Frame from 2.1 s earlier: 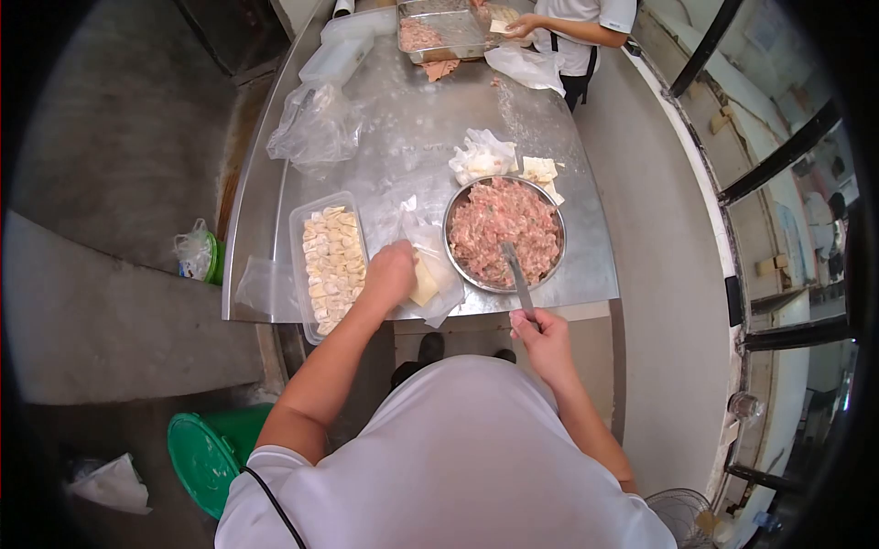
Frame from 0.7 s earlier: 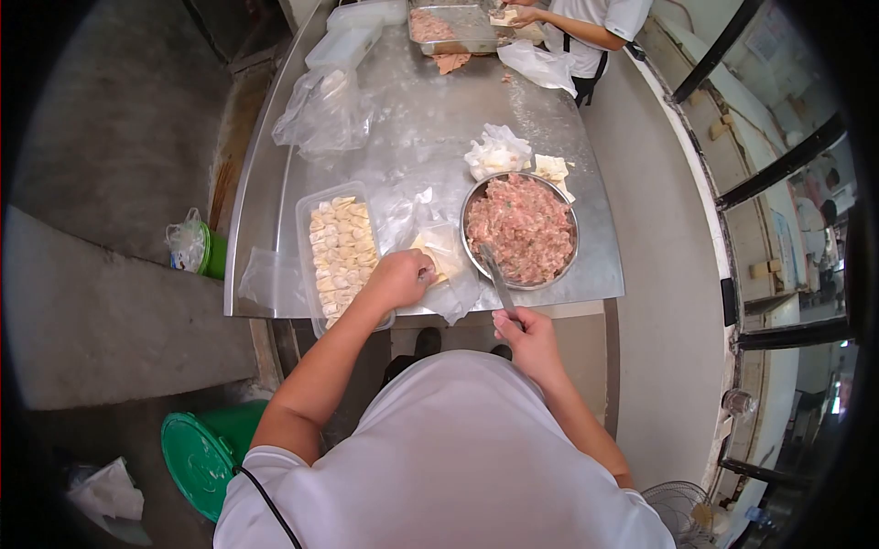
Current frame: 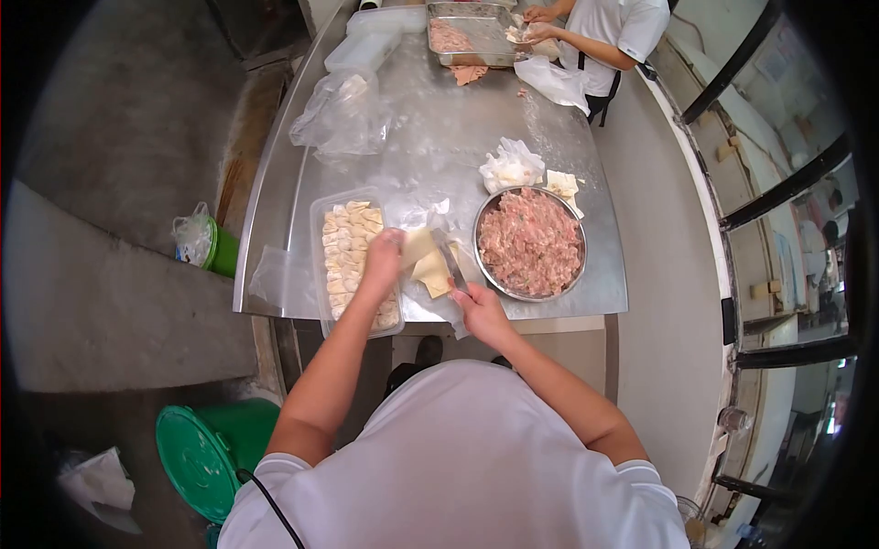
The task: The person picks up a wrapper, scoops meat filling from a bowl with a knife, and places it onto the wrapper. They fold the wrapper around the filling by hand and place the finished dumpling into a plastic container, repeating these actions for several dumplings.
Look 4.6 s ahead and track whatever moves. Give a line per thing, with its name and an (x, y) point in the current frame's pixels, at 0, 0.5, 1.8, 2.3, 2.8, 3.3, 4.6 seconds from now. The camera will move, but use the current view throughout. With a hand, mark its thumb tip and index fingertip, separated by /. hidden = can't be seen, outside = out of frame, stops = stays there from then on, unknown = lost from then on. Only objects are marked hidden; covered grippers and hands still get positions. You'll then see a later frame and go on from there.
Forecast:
metal knife: (452, 265) (557, 272) (515, 292) (532, 291) (502, 287) (503, 292) (525, 294)
yellow dumpling wrapper: (416, 246) (408, 263) (474, 263) (450, 265) (466, 275) (472, 275) (473, 301)
left hand: (396, 239)/(409, 237) (381, 247)/(402, 240) (452, 250)/(476, 244) (426, 248)/(451, 245) (446, 254)/(472, 254) (449, 248)/(476, 250) (461, 277)/(477, 276)
right hand: (454, 293)/(455, 302) (586, 297)/(572, 276) (547, 326)/(533, 300) (553, 313)/(546, 300) (533, 317)/(526, 296) (540, 321)/(520, 294) (554, 317)/(543, 300)

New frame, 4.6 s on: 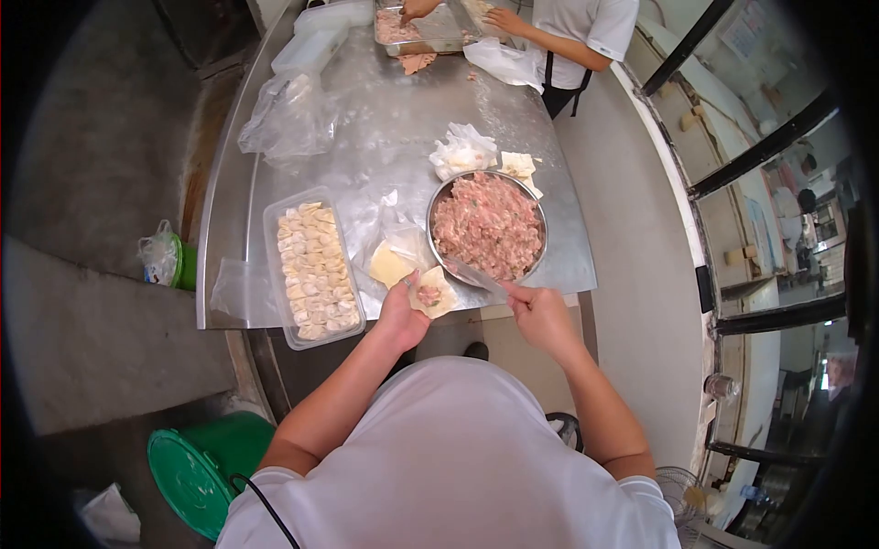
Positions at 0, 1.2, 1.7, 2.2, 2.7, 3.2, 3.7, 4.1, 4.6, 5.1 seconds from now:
metal knife: (483, 281) (440, 285) (420, 263) (404, 242) (351, 206) (341, 193) (358, 199) (359, 204) (353, 200) (354, 197)
yellow dumpling wrapper: (431, 294) (397, 268) (409, 303) (333, 297) (292, 285) (283, 245) (319, 203) stops
left hand: (416, 271)/(434, 267) (409, 289)/(406, 269) (440, 320)/(423, 306) (346, 288)/(361, 296) (290, 268)/(296, 290) (291, 238)/(292, 241) (311, 208)/(309, 193) (311, 209)/(315, 205) (300, 213)/(311, 201) (260, 298)/(262, 314)
right hand: (515, 303)/(503, 286) (476, 309)/(457, 293) (431, 307)/(430, 301) (385, 271)/(374, 274) (329, 211)/(326, 210) (323, 201)/(321, 203) (329, 209)/(325, 209) (329, 212)/(324, 210) (325, 202)/(320, 200) (329, 199)/(328, 206)

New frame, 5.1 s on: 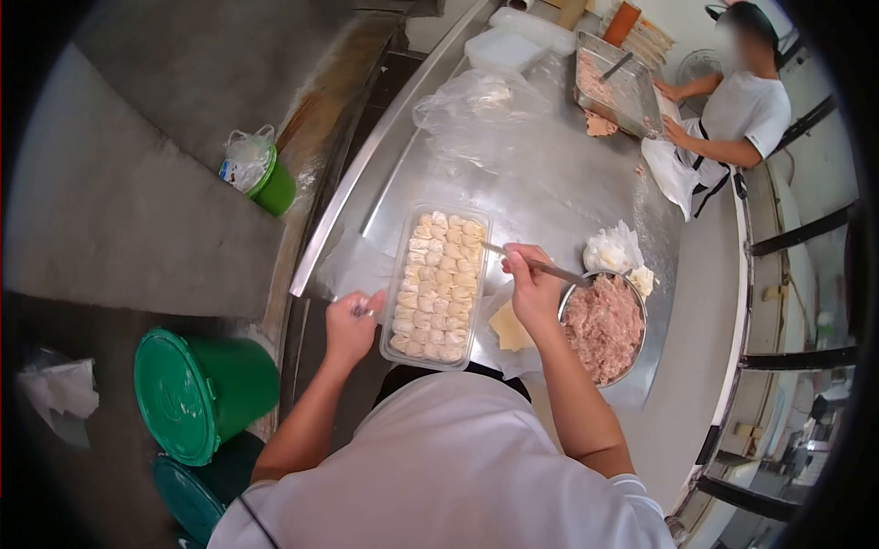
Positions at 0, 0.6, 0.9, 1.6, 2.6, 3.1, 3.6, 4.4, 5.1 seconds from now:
metal knife: (538, 265) (474, 329) (473, 325) (494, 320) (476, 340) (473, 334) (470, 338) (478, 329) (529, 358)
clear plastic sheet: (352, 270) (356, 276) (303, 254) (437, 291) stops
left hand: (380, 297)/(372, 312) (363, 302)/(363, 293) (273, 287)/(284, 285) (416, 230)/(418, 241) (461, 277)/(460, 237) (434, 220)/(429, 208) (454, 231)/(457, 214) (462, 282)/(466, 254) (459, 314)/(459, 255)
right hand: (514, 252)/(506, 254) (467, 337)/(474, 342) (467, 332)/(473, 338) (460, 334)/(466, 334) (453, 360)/(467, 359) (453, 368)/(471, 364) (450, 372)/(469, 366) (455, 357)/(474, 352) (508, 354)/(495, 351)

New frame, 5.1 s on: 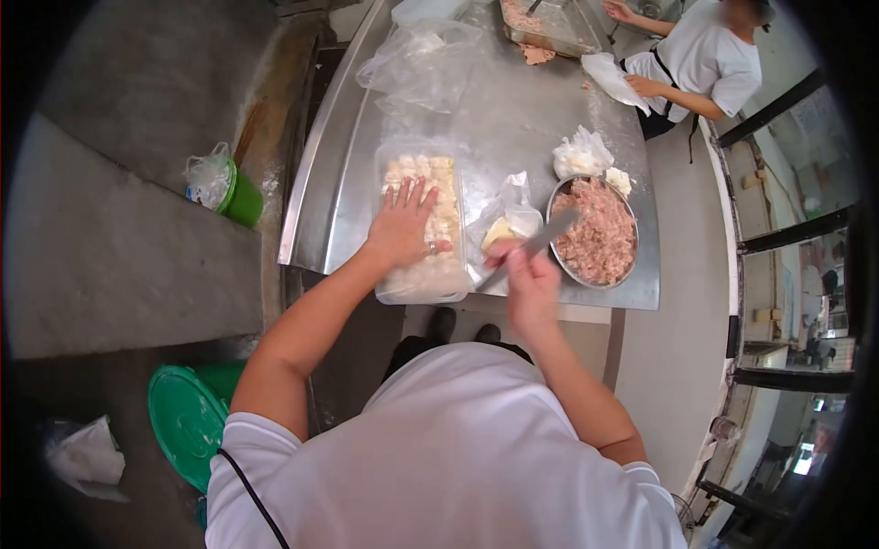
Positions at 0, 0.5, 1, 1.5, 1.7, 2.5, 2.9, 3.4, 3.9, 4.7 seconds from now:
metal knife: (529, 248) (511, 286) (493, 320) (517, 262) (508, 264) (499, 251) (494, 244) (528, 260) (538, 266) (584, 277)
yellow dumpling wrapper: hidden hidden (496, 245) (498, 243) (498, 236) (502, 185) (443, 220) stops
stack of yellow wrappers: (501, 235) (501, 235) (501, 235) (501, 235) (501, 235) (501, 235) (503, 235) (506, 246) (506, 246) (525, 244)
left hand: (449, 244)/(433, 187) (444, 262)/(444, 209) (447, 258)/(445, 206) (453, 268)/(444, 222) (452, 271)/(449, 227) (456, 279)/(432, 215) (453, 272)/(424, 210) (451, 271)/(443, 241) (484, 283)/(484, 264) (523, 263)/(522, 250)
right hand: (507, 249)/(493, 252) (498, 278)/(491, 271) (468, 317)/(461, 310) (512, 266)/(518, 251) (502, 266)/(508, 253) (505, 199)/(503, 192) (495, 263)/(503, 255) (514, 256)/(516, 257) (521, 248)/(521, 254) (579, 308)/(577, 299)

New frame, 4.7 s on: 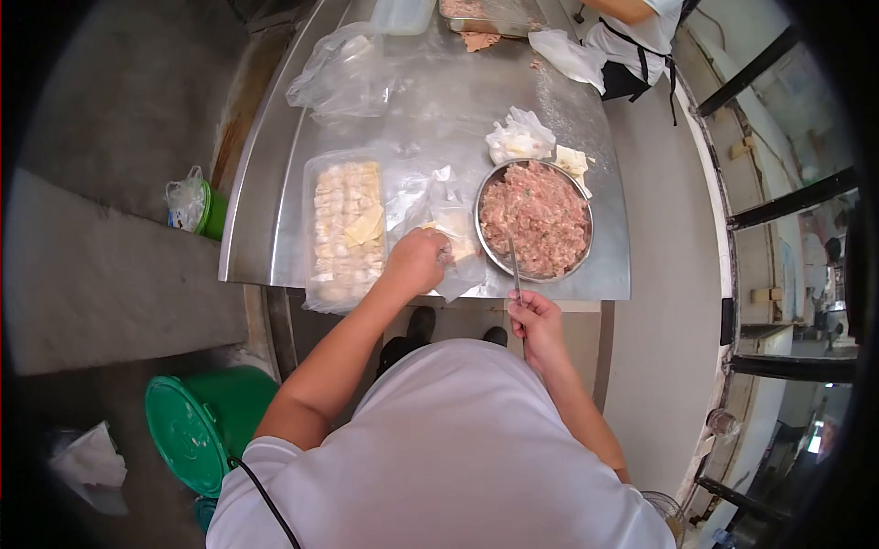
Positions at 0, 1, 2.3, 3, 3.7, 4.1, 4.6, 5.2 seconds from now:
metal knife: (515, 272) (497, 275) (488, 299) (463, 292) (467, 290) (470, 293) (483, 282) (485, 279)
stack of yellow wrappers: (452, 240) (452, 238) (433, 246) (433, 246) (443, 237) (448, 242) (445, 248) (459, 244)
thin plastic wrapper bag: (445, 233) (456, 255) (453, 260) (441, 261) (461, 251) stops
left hand: (447, 261)/(446, 248) (453, 261)/(436, 210) (469, 311)/(459, 292) (414, 288)/(419, 286) (446, 248)/(434, 239) (447, 254)/(433, 237) (442, 258)/(418, 223) (451, 246)/(434, 220)
right hand: (510, 305)/(509, 296) (502, 299)/(501, 286) (516, 325)/(501, 303) (495, 314)/(478, 296) (494, 312)/(479, 297) (496, 316)/(481, 299) (508, 310)/(497, 289) (505, 304)/(496, 286)

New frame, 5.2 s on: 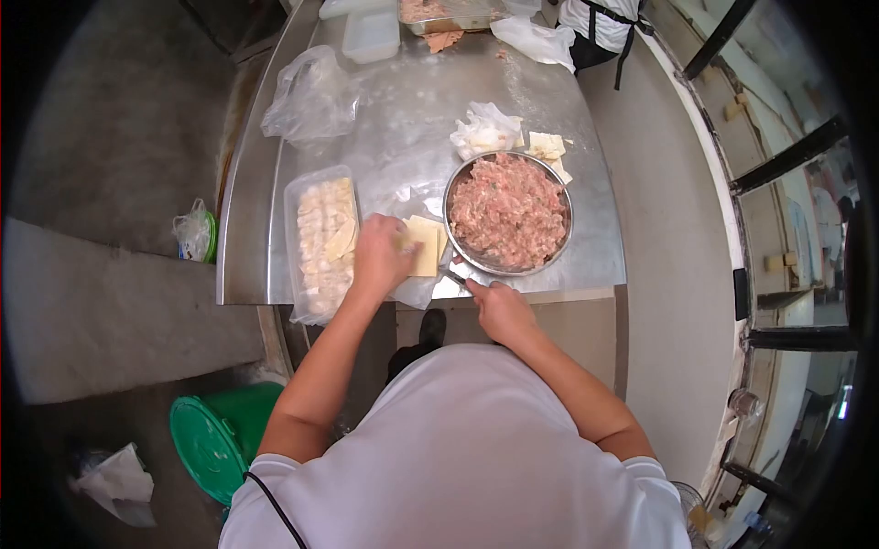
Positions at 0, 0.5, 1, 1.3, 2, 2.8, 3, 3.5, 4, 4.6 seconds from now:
metal knife: (459, 279) (475, 291) (459, 283) (474, 269) (528, 262) (501, 264) (490, 264) (509, 267) (498, 258) (497, 264)
yellow dumpling wrapper: hidden (418, 245) (414, 245) (383, 228) (404, 246) (407, 249) (412, 250) (416, 244) (415, 251) (443, 255)
left hand: (420, 250)/(400, 227) (422, 261)/(414, 255) (408, 248)/(410, 248) (358, 223)/(369, 220) (374, 230)/(399, 223) (379, 236)/(402, 228) (388, 237)/(411, 228) (386, 236)/(409, 223) (385, 239)/(410, 227) (413, 237)/(441, 229)
right hand: (481, 302)/(472, 285) (498, 317)/(489, 298) (473, 305)/(462, 284) (494, 294)/(482, 273) (558, 282)/(556, 281) (525, 283)/(524, 281) (508, 282)/(499, 271) (530, 303)/(513, 272) (530, 273)/(516, 262) (540, 293)/(514, 267)

